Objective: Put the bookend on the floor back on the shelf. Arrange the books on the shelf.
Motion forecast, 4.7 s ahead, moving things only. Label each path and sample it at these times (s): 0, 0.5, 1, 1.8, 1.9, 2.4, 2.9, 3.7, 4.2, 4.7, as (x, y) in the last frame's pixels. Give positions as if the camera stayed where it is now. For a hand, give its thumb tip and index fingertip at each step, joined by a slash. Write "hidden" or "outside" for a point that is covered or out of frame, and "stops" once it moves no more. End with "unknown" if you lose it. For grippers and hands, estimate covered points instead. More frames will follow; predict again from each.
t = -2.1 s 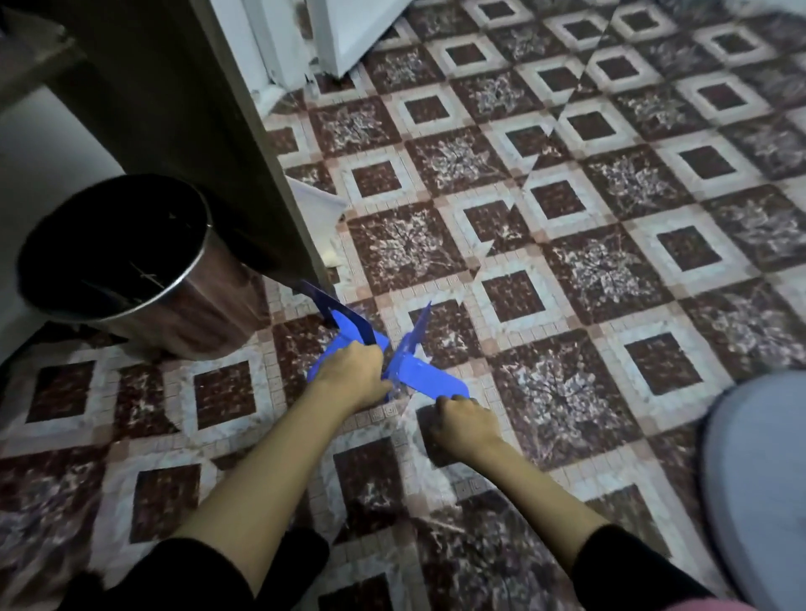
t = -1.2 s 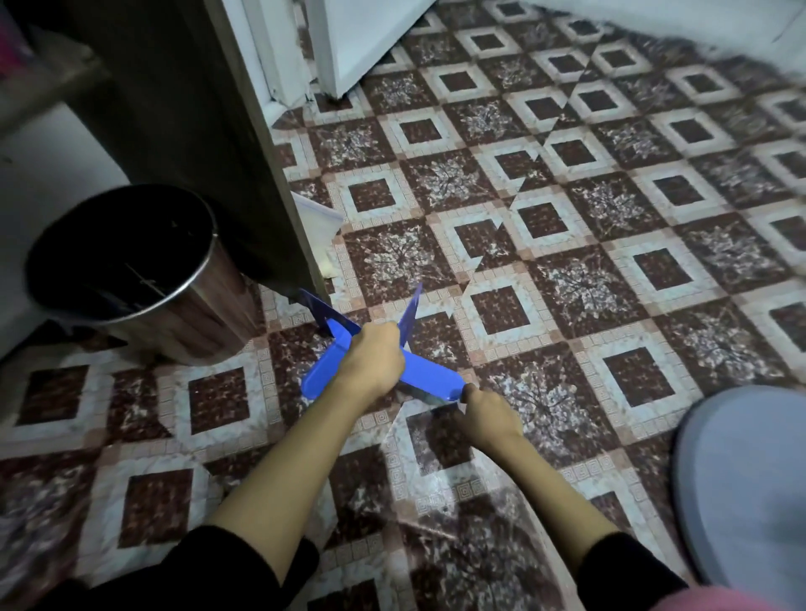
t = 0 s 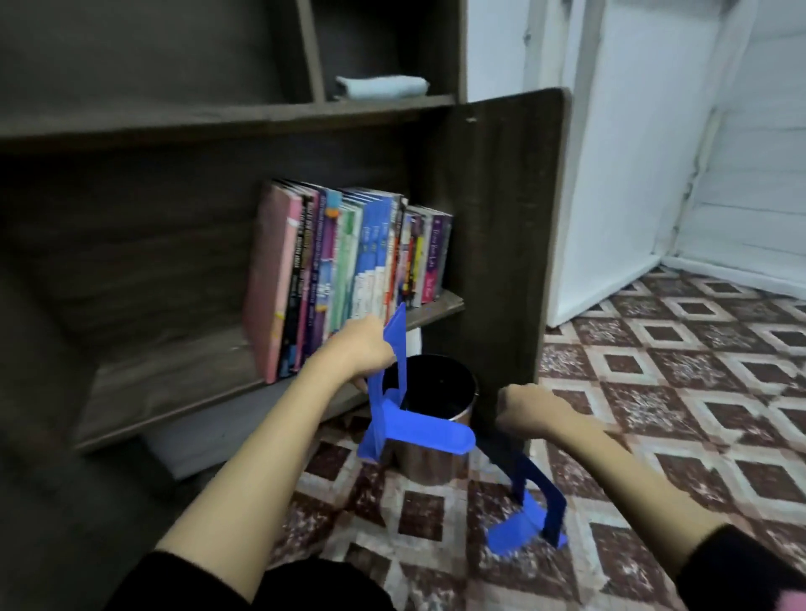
blue metal bookend: (393, 403) (111, 408) (56, 365) (91, 348) (91, 351) (87, 352) (90, 354) (113, 293) stops
left hand: (375, 349)/(380, 355) (136, 349)/(145, 358) (50, 315)/(66, 319) (69, 320)/(82, 324) (67, 321)/(83, 327) (65, 323)/(69, 326) (71, 325)/(50, 318) (261, 215)/(244, 203) (317, 230)/(299, 174) (304, 224)/(299, 187)
right hand: (500, 418)/(502, 420) (330, 408)/(340, 404) (223, 373)/(226, 378) (193, 367)/(192, 371) (194, 364)/(189, 368) (182, 370)/(183, 371) (184, 367)/(185, 366) (269, 332)/(283, 316) (266, 349)/(305, 313) (261, 358)/(297, 319)

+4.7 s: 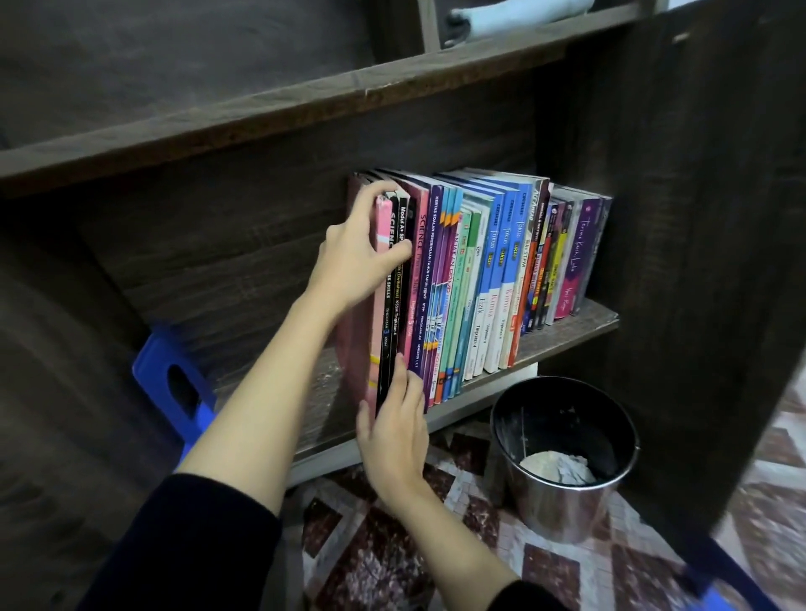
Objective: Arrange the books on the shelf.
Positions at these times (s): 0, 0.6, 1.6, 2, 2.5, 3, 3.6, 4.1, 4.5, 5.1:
bunch of pink and black books: (382, 296) (315, 303) (158, 340) (151, 351) (149, 353) (161, 358) (159, 348) (157, 348) stops
left hand: (409, 241)/(400, 187) (311, 268)/(269, 238) (146, 319)/(124, 307) (136, 329)/(111, 327) (143, 356)/(131, 351) (200, 445)/(198, 436) (183, 442)/(201, 462) (179, 445)/(197, 445) (216, 454)/(204, 471) (230, 446)/(217, 465)
right hand: (357, 410)/(399, 358) (342, 410)/(365, 356) (182, 487)/(208, 404) (187, 478)/(206, 401) (186, 492)/(206, 400) (243, 387)/(242, 370) (211, 390)/(200, 396) (208, 383)/(210, 359) (161, 327)/(165, 298) (207, 389)/(217, 371)

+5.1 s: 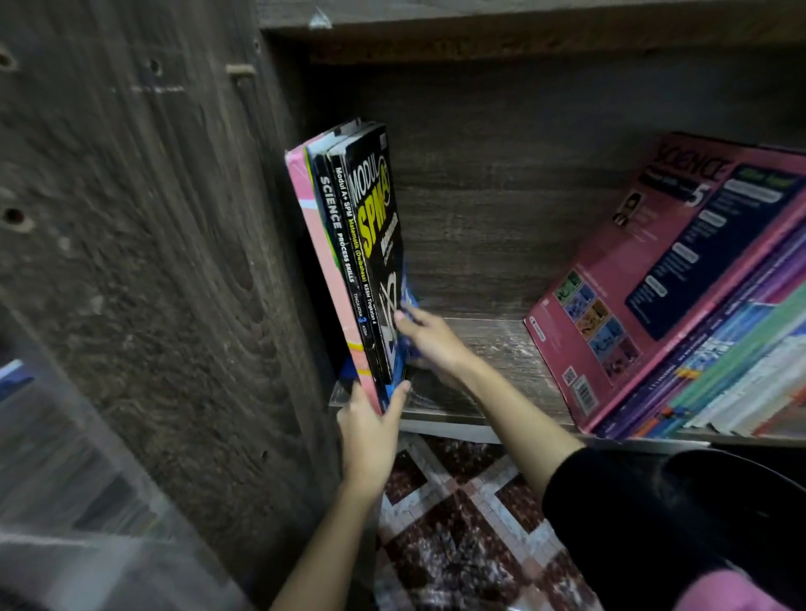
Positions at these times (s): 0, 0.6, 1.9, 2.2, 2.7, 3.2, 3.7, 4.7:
bunch of pink and purple books: (661, 283) (661, 283) (661, 283) (658, 271) (600, 258) (511, 247) (393, 256) (385, 268)
left hand: (403, 379)/(385, 391) (410, 388)/(391, 387) outside/(717, 227) (791, 294)/(725, 225) (692, 269)/(670, 242) (563, 257)/(541, 244) (435, 257)/(409, 248) (401, 324)/(310, 284)
right hand: (391, 314)/(396, 299) (400, 347)/(402, 334) (597, 405)/(676, 375) (598, 405)/(678, 377) (573, 393)/(629, 360) (473, 406)/(512, 360) (404, 399)/(434, 350) (417, 415)/(420, 352)

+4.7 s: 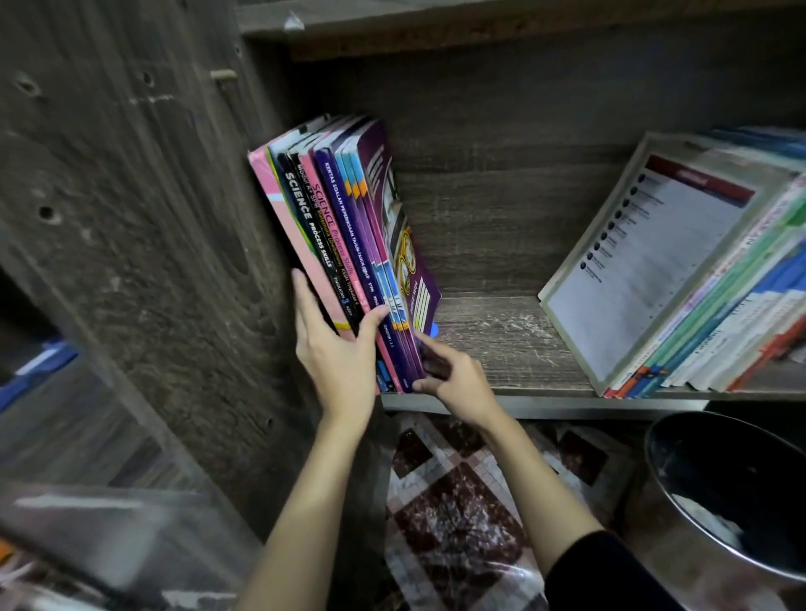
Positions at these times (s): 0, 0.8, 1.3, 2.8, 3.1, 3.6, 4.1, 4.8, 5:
bunch of pink and black books: (307, 246) (307, 246) (314, 232) (324, 248) (324, 247) (323, 248) (328, 248) (342, 250) (342, 250)
bunch of pink and purple books: (378, 252) (375, 249) (365, 241) (373, 247) (371, 247) (372, 245) (377, 249) (383, 246) (383, 246)
left hand: (389, 301)/(304, 268) (411, 318)/(332, 290) (403, 330)/(321, 291) (394, 352)/(378, 350) (399, 354)/(386, 346) (391, 357)/(380, 345) (354, 342)/(335, 328) (443, 277)/(433, 258) (547, 258)/(533, 234)
right hand: (412, 387)/(413, 329) (431, 318)/(427, 300) (401, 327)/(394, 298) (377, 304)/(388, 262) (383, 306)/(388, 273) (397, 344)/(400, 304) (398, 342)/(404, 302) (524, 349)/(529, 325) (581, 369)/(599, 346)

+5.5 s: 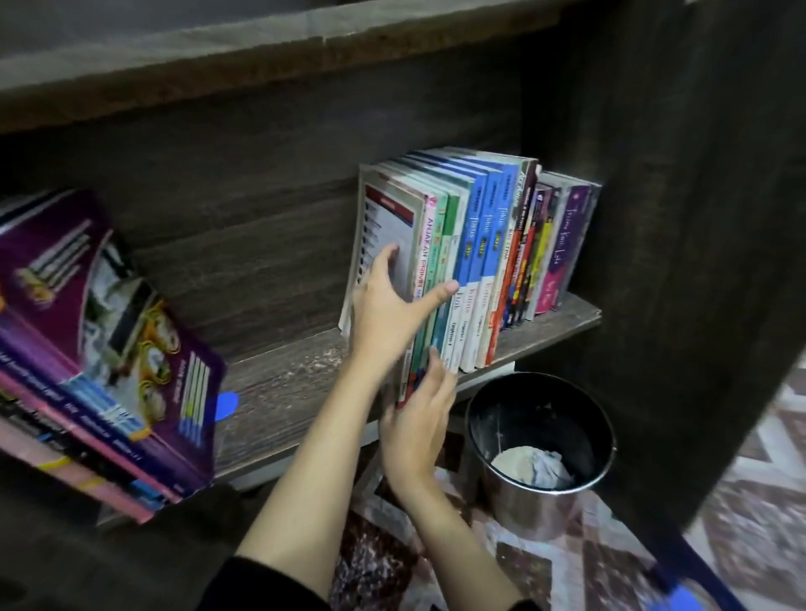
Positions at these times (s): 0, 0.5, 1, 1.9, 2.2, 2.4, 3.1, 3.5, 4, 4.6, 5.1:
bunch of green and white books: (413, 265) (413, 264) (404, 267) (330, 273) (285, 280) (225, 301) (172, 338) (163, 351) (166, 347) stops
left hand: (456, 281)/(395, 239) (452, 276)/(391, 235) (429, 275)/(383, 236) (344, 276)/(313, 275) (265, 303)/(240, 303) (176, 323)/(148, 327) (149, 401)/(100, 378) (149, 424)/(119, 423) (172, 434)/(130, 432) (182, 427)/(131, 429) (178, 424)/(126, 430)
right hand: (392, 398)/(430, 347) (399, 385)/(429, 346) (392, 384)/(429, 339) (338, 393)/(366, 334) (281, 423)/(302, 356) (219, 448)/(233, 374) (196, 470)/(210, 386) (222, 475)/(203, 402) (213, 476)/(202, 401) (218, 467)/(217, 408) (214, 464)/(217, 405)

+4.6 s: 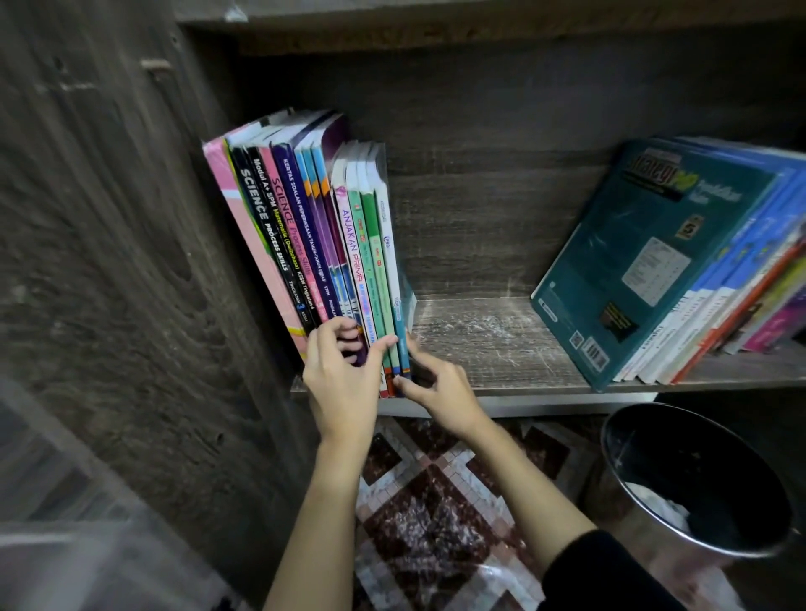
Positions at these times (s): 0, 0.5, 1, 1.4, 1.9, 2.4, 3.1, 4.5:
bunch of teal and blue books: (649, 258) (649, 258) (649, 258) (649, 258) (649, 258) (649, 258) (655, 237) (501, 232)
left hand: (392, 336)/(355, 324) (388, 332)/(353, 323) (391, 333)/(354, 323) (377, 327)/(356, 325) (573, 291)/(547, 274) (738, 275)/(665, 212) (710, 259)/(669, 217) (536, 252)/(508, 247)
right hand: (393, 381)/(400, 332) (393, 378)/(404, 330) (396, 379)/(409, 332) (426, 380)/(429, 342) (593, 364)/(647, 339) (626, 350)/(652, 331) (599, 377)/(637, 333) (494, 365)/(516, 313)

